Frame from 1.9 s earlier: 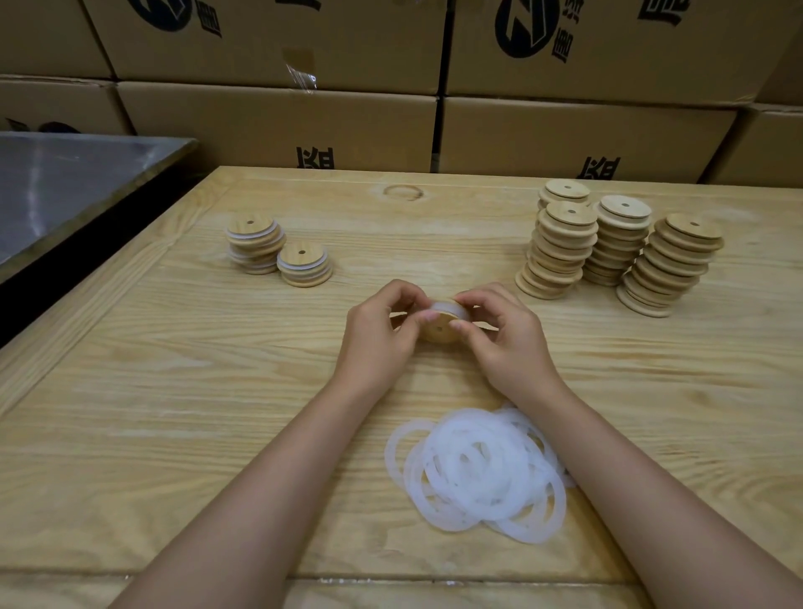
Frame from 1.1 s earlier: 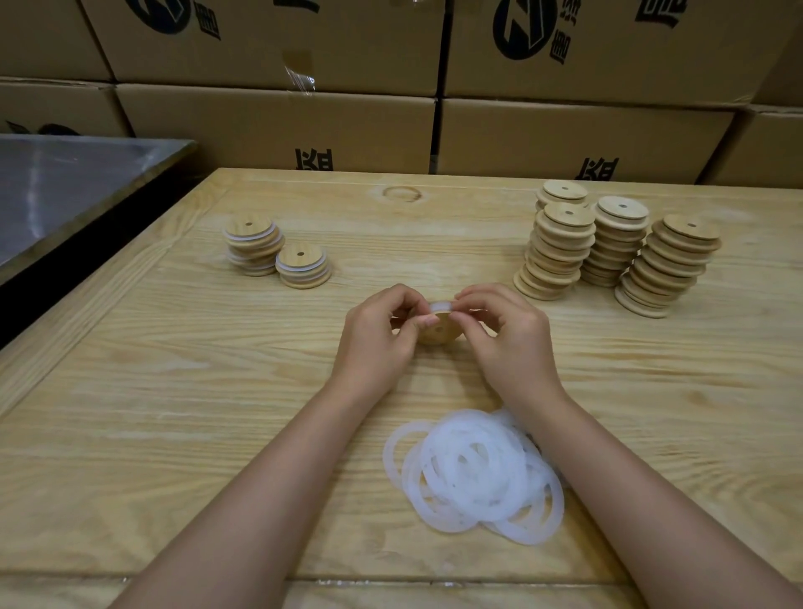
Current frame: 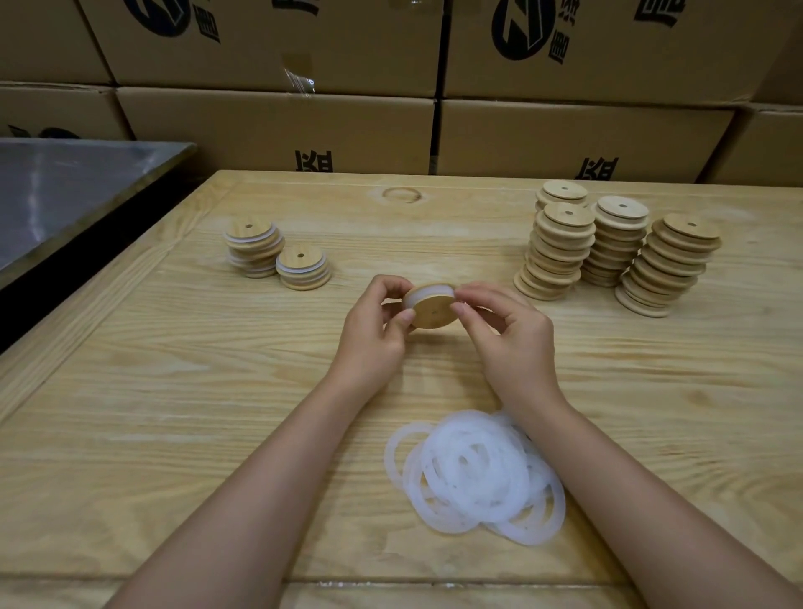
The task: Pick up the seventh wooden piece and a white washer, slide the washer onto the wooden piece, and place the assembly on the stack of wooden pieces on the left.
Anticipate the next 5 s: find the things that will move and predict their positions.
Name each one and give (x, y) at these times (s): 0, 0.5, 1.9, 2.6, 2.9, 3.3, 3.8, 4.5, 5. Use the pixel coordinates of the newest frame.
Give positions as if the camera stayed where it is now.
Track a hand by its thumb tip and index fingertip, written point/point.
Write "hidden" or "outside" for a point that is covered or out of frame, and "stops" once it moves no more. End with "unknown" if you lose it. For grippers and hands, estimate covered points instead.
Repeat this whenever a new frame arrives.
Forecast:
round wooden lid with hole: (432, 308) (431, 314) (437, 339) (435, 328) (436, 326) (435, 324) (439, 342) (453, 316) (456, 302)
white silicone washer: (429, 298) (431, 306) (437, 317) (437, 319) (439, 319) (438, 322) (439, 337) (450, 316) (452, 302)
left hand: (404, 311)/(415, 291) (402, 316)/(415, 295) (431, 318)/(443, 304) (419, 317)/(421, 317) (415, 324)/(423, 321) (422, 323)/(419, 321) (414, 312)/(420, 319) (418, 320)/(422, 317) (431, 331)/(432, 334)
right hand: (454, 305)/(452, 292) (454, 316)/(456, 315) (457, 314)/(458, 318) (451, 320)/(454, 318) (450, 318)/(457, 319) (450, 325)/(454, 325) (453, 316)/(457, 317) (462, 311)/(476, 300) (471, 299)/(483, 295)

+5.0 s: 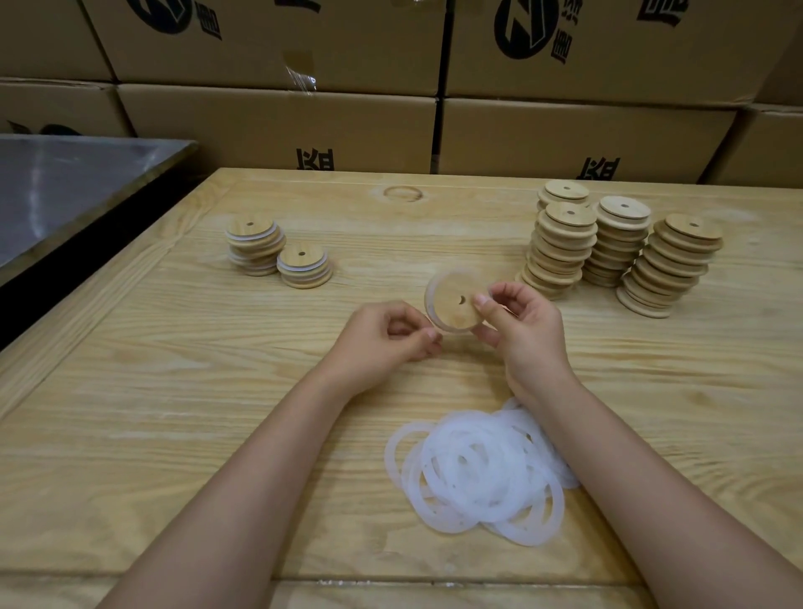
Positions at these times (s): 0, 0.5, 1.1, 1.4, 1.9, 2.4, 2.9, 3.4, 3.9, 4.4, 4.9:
round wooden lid with hole: (457, 301) (462, 301) (475, 289) (464, 288) (448, 301) (450, 304) (443, 313) (438, 313) (427, 315) (313, 259) (303, 248)
white silicone washer: (453, 301) (458, 301) (471, 289) (461, 288) (448, 298) (449, 302) (441, 311) (439, 316) (427, 320) (314, 265) (305, 255)
left hand: (432, 330)/(433, 333) (425, 309)/(427, 302) (441, 310)/(448, 304) (434, 303)/(438, 301) (414, 293)/(417, 295) (415, 297)/(417, 301) (435, 316)/(422, 282) (427, 312)/(425, 283) (443, 347)/(411, 285) (337, 265)/(298, 239) (321, 262)/(286, 242)
right hand: (472, 298)/(485, 294) (475, 298)/(479, 296) (488, 292)/(496, 290) (476, 292)/(490, 289) (461, 304)/(478, 298) (464, 304)/(480, 297) (468, 298)/(472, 300) (469, 293)/(465, 274) (436, 338)/(441, 291) (444, 316)/(434, 295) (448, 312)/(430, 301)

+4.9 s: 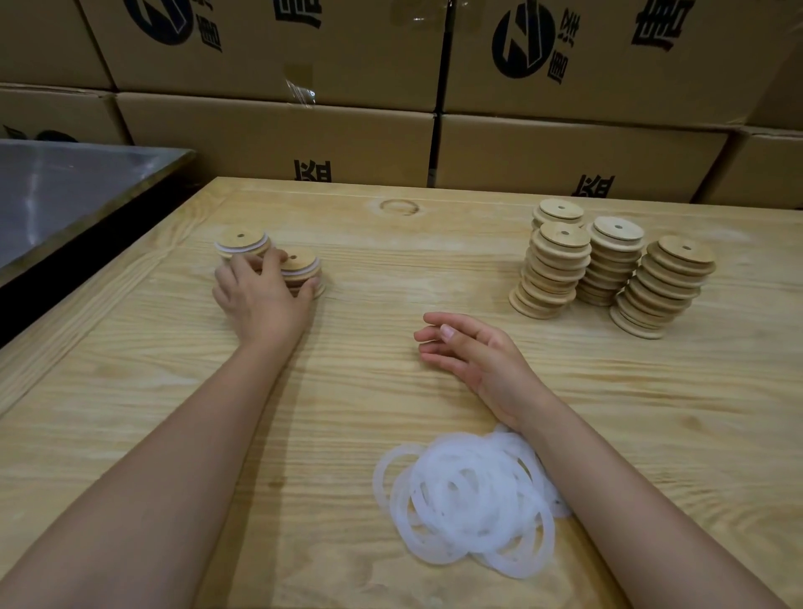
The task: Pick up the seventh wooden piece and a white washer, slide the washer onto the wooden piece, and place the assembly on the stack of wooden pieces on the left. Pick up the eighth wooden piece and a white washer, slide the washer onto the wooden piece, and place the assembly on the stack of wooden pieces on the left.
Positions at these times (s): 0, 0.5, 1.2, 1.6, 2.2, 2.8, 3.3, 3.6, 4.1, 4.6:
round wooden lid with hole: (563, 237) (563, 237) (562, 237) (560, 240) (426, 348) (424, 353) (429, 341) (437, 337) (446, 343) (444, 344)
white silicone washer: hidden hidden hidden hidden hidden (446, 485) (433, 445) (449, 361) (445, 342) (445, 346)
left hand: (314, 276)/(279, 255) (391, 329)/(384, 317) (386, 326)/(388, 323) (387, 325)/(387, 322) (419, 343)/(418, 320) (416, 347)/(422, 322) (421, 342)/(421, 321) (425, 332)/(428, 324) (437, 319)/(446, 318) (441, 333)/(448, 321)
right hand: (440, 332)/(423, 320) (445, 328)/(429, 321) (542, 255)/(566, 233) (532, 248)/(566, 229) (404, 384)/(424, 300) (412, 502)/(406, 478) (414, 416)/(406, 409) (451, 337)/(456, 336) (459, 324)/(466, 322) (461, 322)/(463, 320)

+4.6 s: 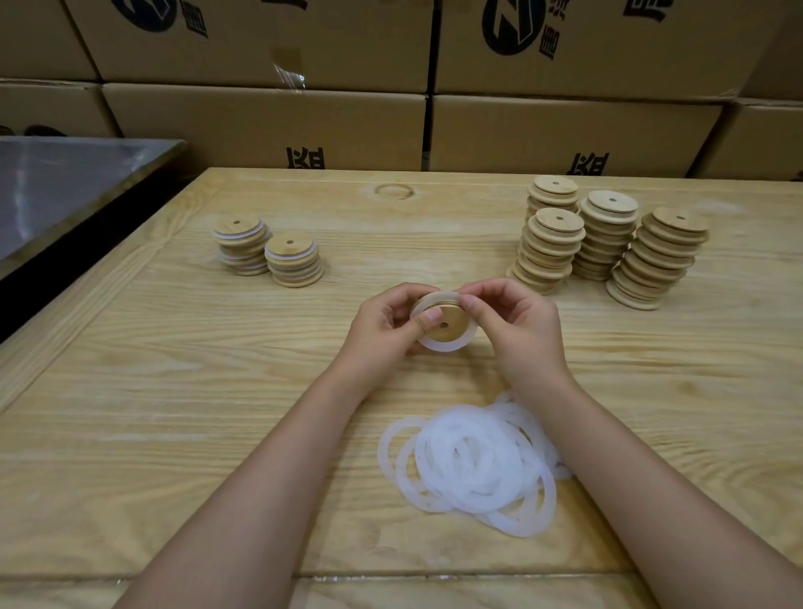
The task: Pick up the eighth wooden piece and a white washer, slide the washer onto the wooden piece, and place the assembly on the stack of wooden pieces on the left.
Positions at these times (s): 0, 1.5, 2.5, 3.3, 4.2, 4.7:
round wooden lid with hole: (443, 318) (437, 308) (432, 301) (432, 309) (435, 314) (429, 311)
white silicone washer: (444, 321) (436, 316) (421, 306) (441, 304) (437, 316) (431, 315)
left hand: (440, 309)/(446, 297) (428, 301)/(433, 289) (418, 286)/(420, 279) (418, 295)/(428, 285) (425, 297)/(432, 285) (415, 295)/(420, 288)
right hand: (459, 298)/(461, 295) (466, 302)/(464, 298) (438, 308)/(449, 313) (477, 287)/(475, 296) (458, 298)/(461, 303) (455, 301)/(459, 304)

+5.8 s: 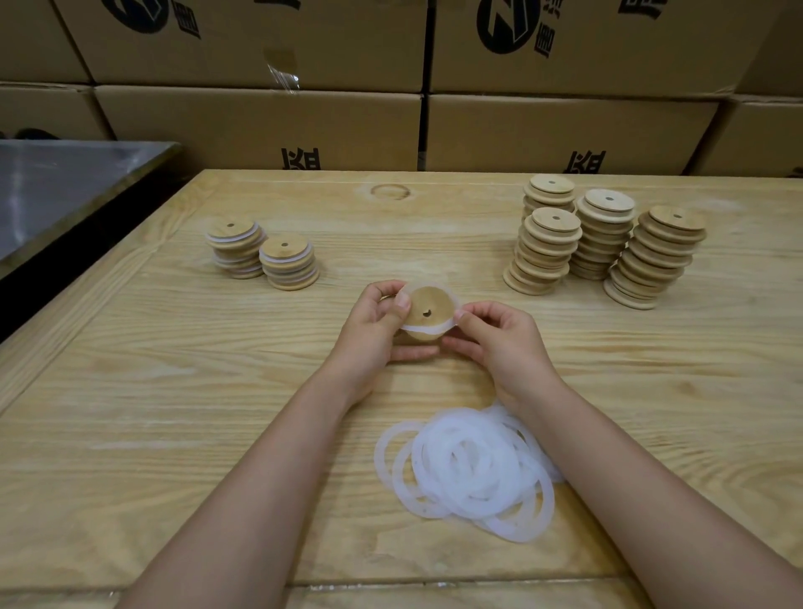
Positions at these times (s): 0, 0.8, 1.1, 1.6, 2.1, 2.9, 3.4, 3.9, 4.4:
left hand: (405, 296)/(412, 288) (413, 289)/(426, 291) (412, 286)/(422, 279) (399, 281)/(407, 272) (412, 287)/(418, 281) (415, 289)/(431, 289) (417, 290)/(422, 282) (407, 288)/(412, 282) (399, 290)/(414, 276)
right hand: (452, 314)/(452, 319) (451, 312)/(450, 320) (448, 313)/(447, 325) (446, 314)/(447, 326) (443, 315)/(439, 322) (453, 312)/(454, 315) (444, 315)/(445, 333) (444, 314)/(442, 332) (440, 309)/(450, 294)

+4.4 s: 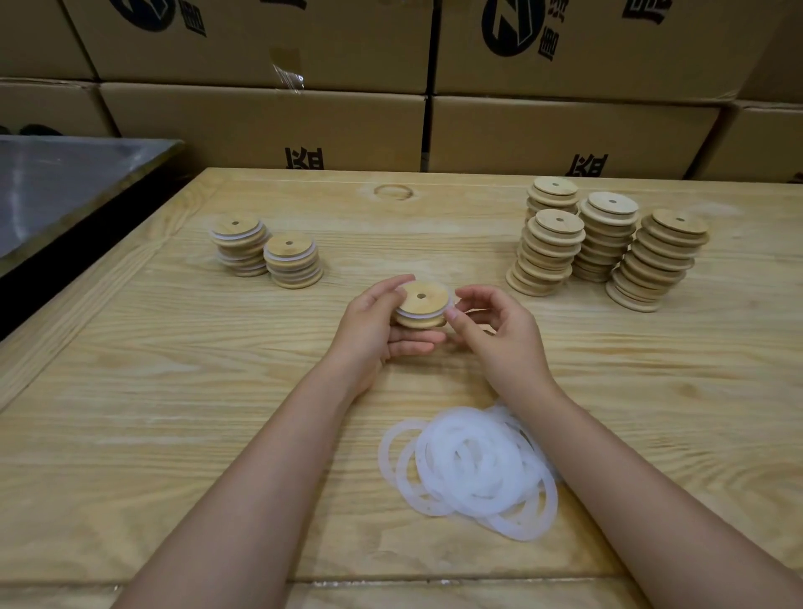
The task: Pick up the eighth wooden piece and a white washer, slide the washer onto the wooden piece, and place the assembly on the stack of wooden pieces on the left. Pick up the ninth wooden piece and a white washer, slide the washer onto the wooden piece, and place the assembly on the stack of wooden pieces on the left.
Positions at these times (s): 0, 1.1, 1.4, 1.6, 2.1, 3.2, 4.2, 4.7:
round wooden lid with hole: (422, 304) (413, 290) (314, 239) (292, 234) (283, 237) stops
white silicone washer: (423, 308) (413, 294) (314, 245) (292, 240) (283, 242) stops
round wooden lid with hole: (558, 224) (558, 224) (558, 224) (558, 224) (558, 224) (558, 224) (430, 310) (438, 334)
left hand: (403, 290)/(418, 276) (410, 291)/(394, 273) (311, 239)/(281, 247) (289, 222)/(265, 234) (277, 228)/(261, 248) (390, 300)/(383, 317) (422, 300)/(435, 304) (439, 329)/(442, 314)
right hand: (444, 308)/(454, 293) (453, 302)/(450, 285) (453, 304)/(443, 292) (453, 306)/(441, 294) (450, 309)/(439, 298) (551, 255)/(587, 218) (424, 348)/(436, 302) (454, 366)/(458, 353)

